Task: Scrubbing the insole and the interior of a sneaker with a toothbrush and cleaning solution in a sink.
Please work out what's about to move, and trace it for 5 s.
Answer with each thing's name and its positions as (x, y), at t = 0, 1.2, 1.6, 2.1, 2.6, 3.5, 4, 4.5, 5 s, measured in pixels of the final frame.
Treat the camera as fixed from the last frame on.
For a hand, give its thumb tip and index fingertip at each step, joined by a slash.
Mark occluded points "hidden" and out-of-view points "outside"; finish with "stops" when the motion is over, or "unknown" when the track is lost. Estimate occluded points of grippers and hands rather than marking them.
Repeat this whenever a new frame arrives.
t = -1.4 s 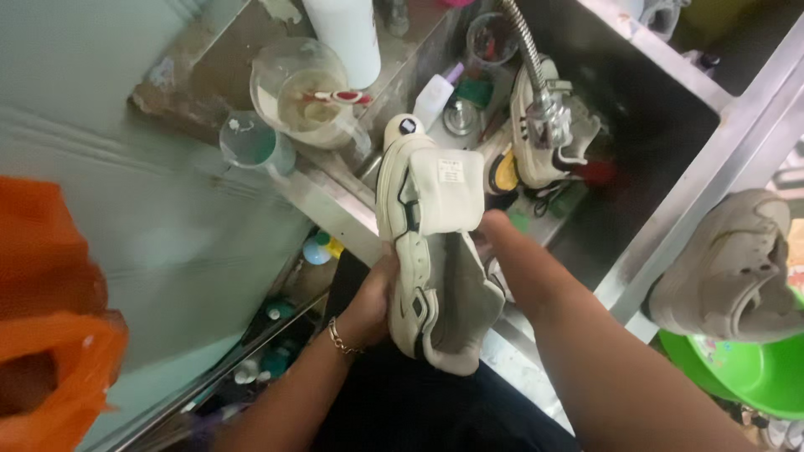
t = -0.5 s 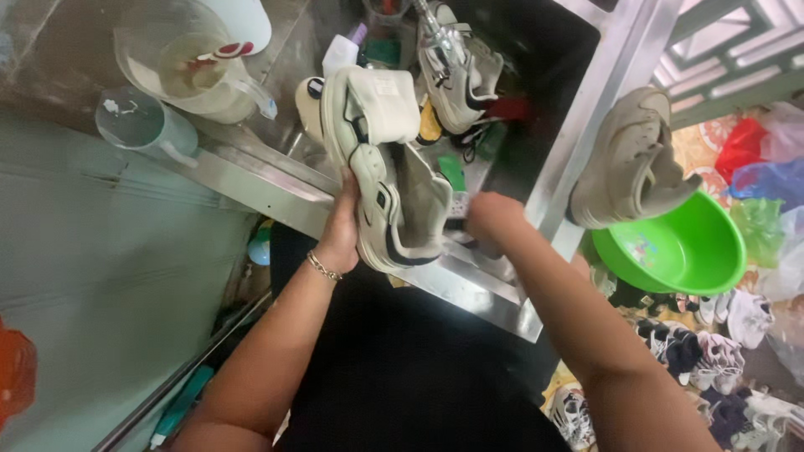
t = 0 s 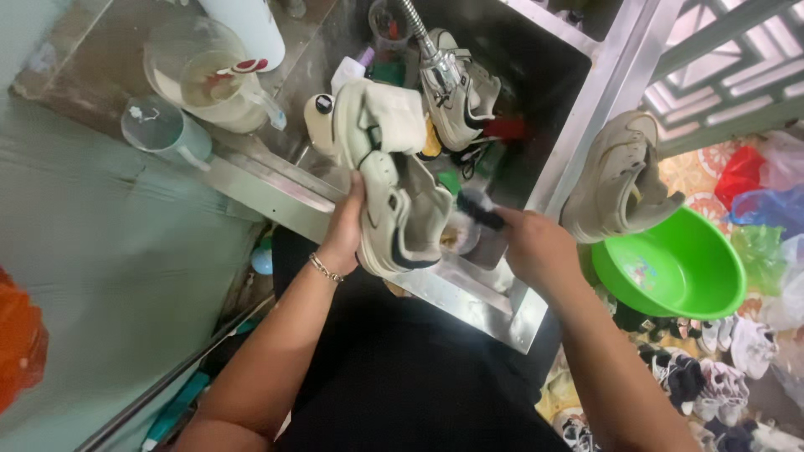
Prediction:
white sneaker with black trim: (389, 178) (422, 203) (423, 206) (424, 208) (431, 210) (433, 211) (429, 218) (427, 214) (429, 210)
dark scrubbing brush: (481, 212) (431, 259) (438, 266) (470, 253) (434, 269) (458, 260) (457, 261) (438, 268) (472, 253)
left hand: (358, 169)/(386, 173) (437, 191)/(402, 199) (440, 196)/(403, 202) (444, 199)/(412, 204) (453, 197)/(398, 186) (452, 201)/(396, 190) (446, 206)/(408, 211) stops
right hand: (513, 236)/(503, 214) (435, 265)/(439, 268) (457, 278)/(457, 281) (464, 257)/(471, 257) (430, 278)/(428, 269) (477, 268)/(475, 260) (433, 262)/(440, 259) (446, 275)/(449, 275) (470, 263)/(474, 259)

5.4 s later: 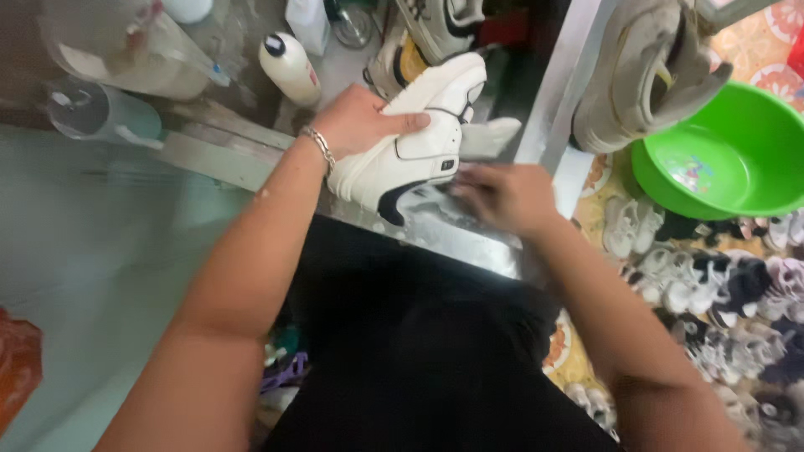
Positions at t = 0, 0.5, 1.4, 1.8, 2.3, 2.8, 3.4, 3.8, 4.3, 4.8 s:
white sneaker with black trim: (410, 138) (410, 142) (416, 137) (416, 144) (455, 144) (436, 131) (436, 141) (432, 138) (429, 138) (431, 214)
dark scrubbing brush: (455, 186) (419, 210) (437, 206) (428, 214) (484, 218) (463, 211) (470, 214) (461, 209) (482, 209) (493, 217)
left hand: (425, 126)/(394, 138) (427, 123)/(397, 136) (426, 129)/(402, 135) (437, 126)/(396, 103) (440, 205)/(408, 102) (417, 198)/(391, 97) (425, 200)/(398, 106) (408, 197)/(386, 104) (410, 196)/(392, 101) (421, 217)/(408, 159)
right hand: (456, 191)/(462, 186) (427, 227)/(438, 227) (447, 209)/(446, 210) (427, 226)/(428, 219) (477, 209)/(485, 209) (451, 213)/(470, 212) (463, 212)/(481, 214) (448, 207)/(467, 207) (478, 220)/(480, 213) (498, 221)/(506, 221)

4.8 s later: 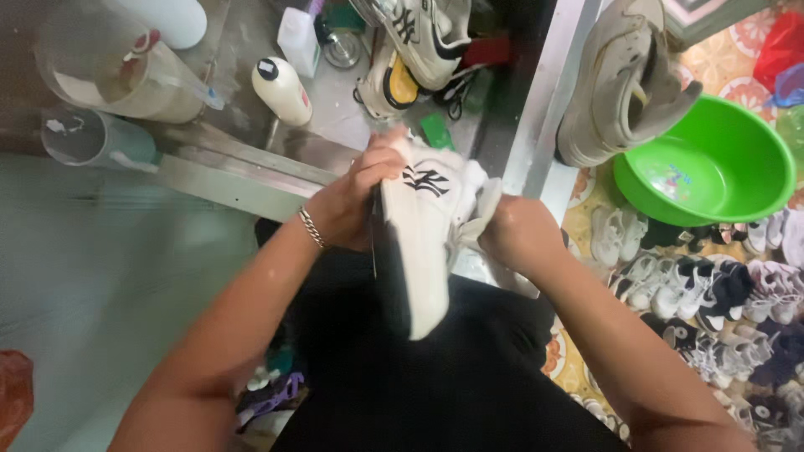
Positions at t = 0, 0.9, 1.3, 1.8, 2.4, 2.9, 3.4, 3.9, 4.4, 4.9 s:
white sneaker with black trim: (425, 226) (389, 212) (388, 215) (385, 215) (375, 213) (379, 212) (374, 208) (365, 202) (333, 206) (276, 213)
dark scrubbing brush: (485, 226) (439, 218) (426, 236) (450, 210) (439, 231) (442, 197) (422, 228) (482, 194) (410, 151) (470, 118)
left hand: (415, 228)/(401, 173) (416, 288)/(405, 160) (402, 250)/(409, 162) (398, 248)/(408, 156) (394, 244)/(406, 152) (389, 244)/(409, 156) (380, 233)/(402, 143) (359, 215)/(379, 130) (324, 225)/(301, 148) (270, 234)/(229, 187)
right hand: (490, 230)/(497, 229) (442, 229)/(441, 216) (426, 250)/(421, 241) (461, 219)/(458, 222) (464, 248)/(459, 243) (440, 201)/(439, 192) (439, 250)/(435, 240) (506, 231)/(499, 201) (444, 187)/(438, 182) (480, 138)/(484, 135)

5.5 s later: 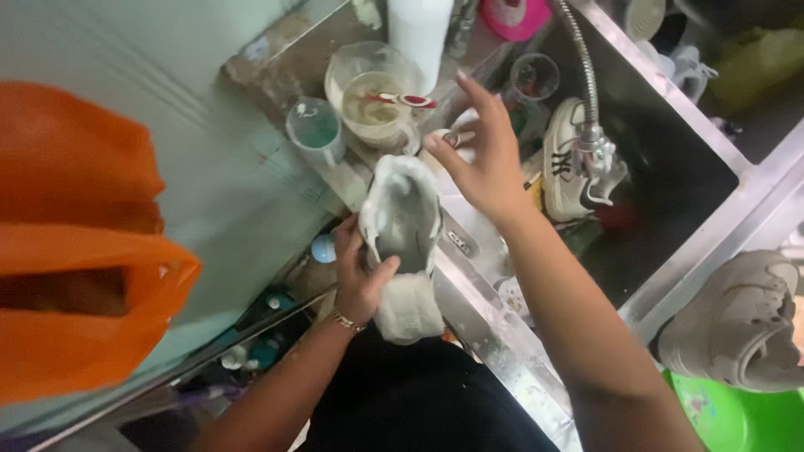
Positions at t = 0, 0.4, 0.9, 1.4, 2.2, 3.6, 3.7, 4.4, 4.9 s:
red and white toothbrush: (404, 99) (404, 91) (451, 145) (426, 190) (447, 171) (472, 161) (474, 168) (459, 207) (409, 87)
left hand: (395, 260)/(377, 217) (390, 263)/(366, 233) (379, 240)/(374, 231) (377, 244)/(376, 232) (376, 242)/(378, 233) (382, 262)/(382, 238) (384, 265)/(381, 243) (383, 261)/(380, 236) (392, 255)/(374, 222)
right hand: (430, 140)/(462, 79) (460, 84)/(462, 92) (491, 188)/(494, 155) (459, 197)/(457, 190) (481, 171)/(481, 173) (513, 156)/(511, 157) (509, 162)/(511, 162) (491, 200)/(483, 199) (413, 83)/(429, 79)

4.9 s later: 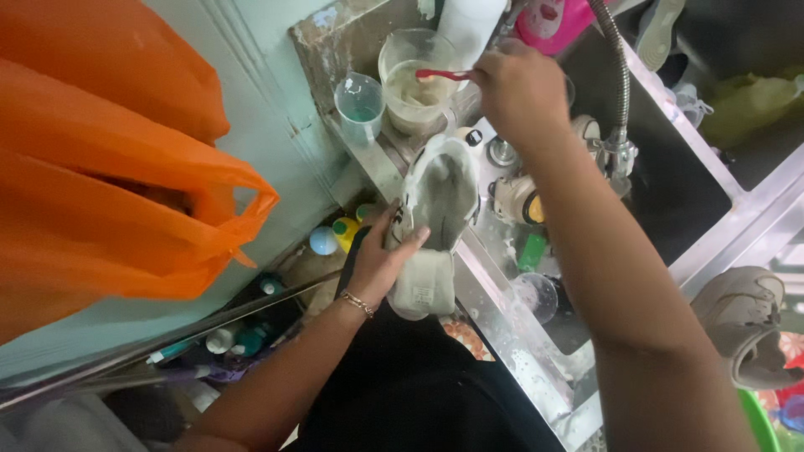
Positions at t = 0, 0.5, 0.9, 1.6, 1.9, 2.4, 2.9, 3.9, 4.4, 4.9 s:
white sneaker with black trim: (432, 226) (436, 221) (444, 225) (444, 230) (431, 223) (421, 221) (414, 225) (425, 226) stops
red and white toothbrush: (457, 75) (511, 102) (489, 166) (487, 193) (485, 191) (445, 72) (489, 152) (484, 162) (441, 86) (505, 150)
left hand: (426, 232)/(404, 202) (425, 225)/(398, 198) (437, 235)/(406, 202) (444, 235)/(404, 202) (424, 220)/(399, 203) (395, 214)/(400, 205) (397, 204)/(396, 223) (405, 210)/(410, 220) (406, 209)/(411, 205) (409, 206)/(412, 205)
right hand: (465, 71)/(478, 70) (552, 101)/(547, 100) (533, 168)/(527, 180) (514, 204)/(519, 209) (517, 201)/(517, 204) (473, 71)/(463, 71) (510, 141)/(513, 139) (501, 155)/(511, 150) (476, 86)/(466, 91) (531, 162)/(533, 156)

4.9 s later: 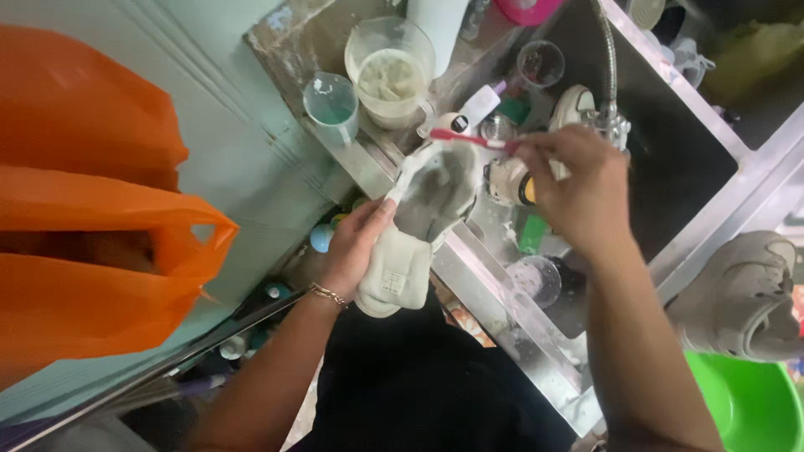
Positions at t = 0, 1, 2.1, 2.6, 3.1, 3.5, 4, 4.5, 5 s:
white sneaker with black trim: (416, 226) (417, 228) (419, 232) (419, 228) (418, 229) (419, 226) (416, 227) (427, 226) (436, 234)
red and white toothbrush: (485, 142) (457, 180) (444, 72) (502, 148) (504, 172) (479, 130) (422, 58) (479, 156) (474, 198)
left hand: (393, 208)/(398, 205) (400, 208)/(402, 205) (396, 226)/(387, 209) (396, 218)/(388, 212) (396, 219)/(388, 212) (398, 219)/(388, 214) (390, 219)/(386, 209) (408, 213)/(394, 212) (431, 237)/(397, 216)
right hand: (513, 152)/(515, 145) (489, 190)/(490, 179) (473, 73)/(481, 78) (538, 155)/(539, 154) (533, 180)/(536, 176) (520, 141)/(520, 140) (442, 52)/(446, 56) (508, 159)/(505, 165) (499, 201)/(504, 209)

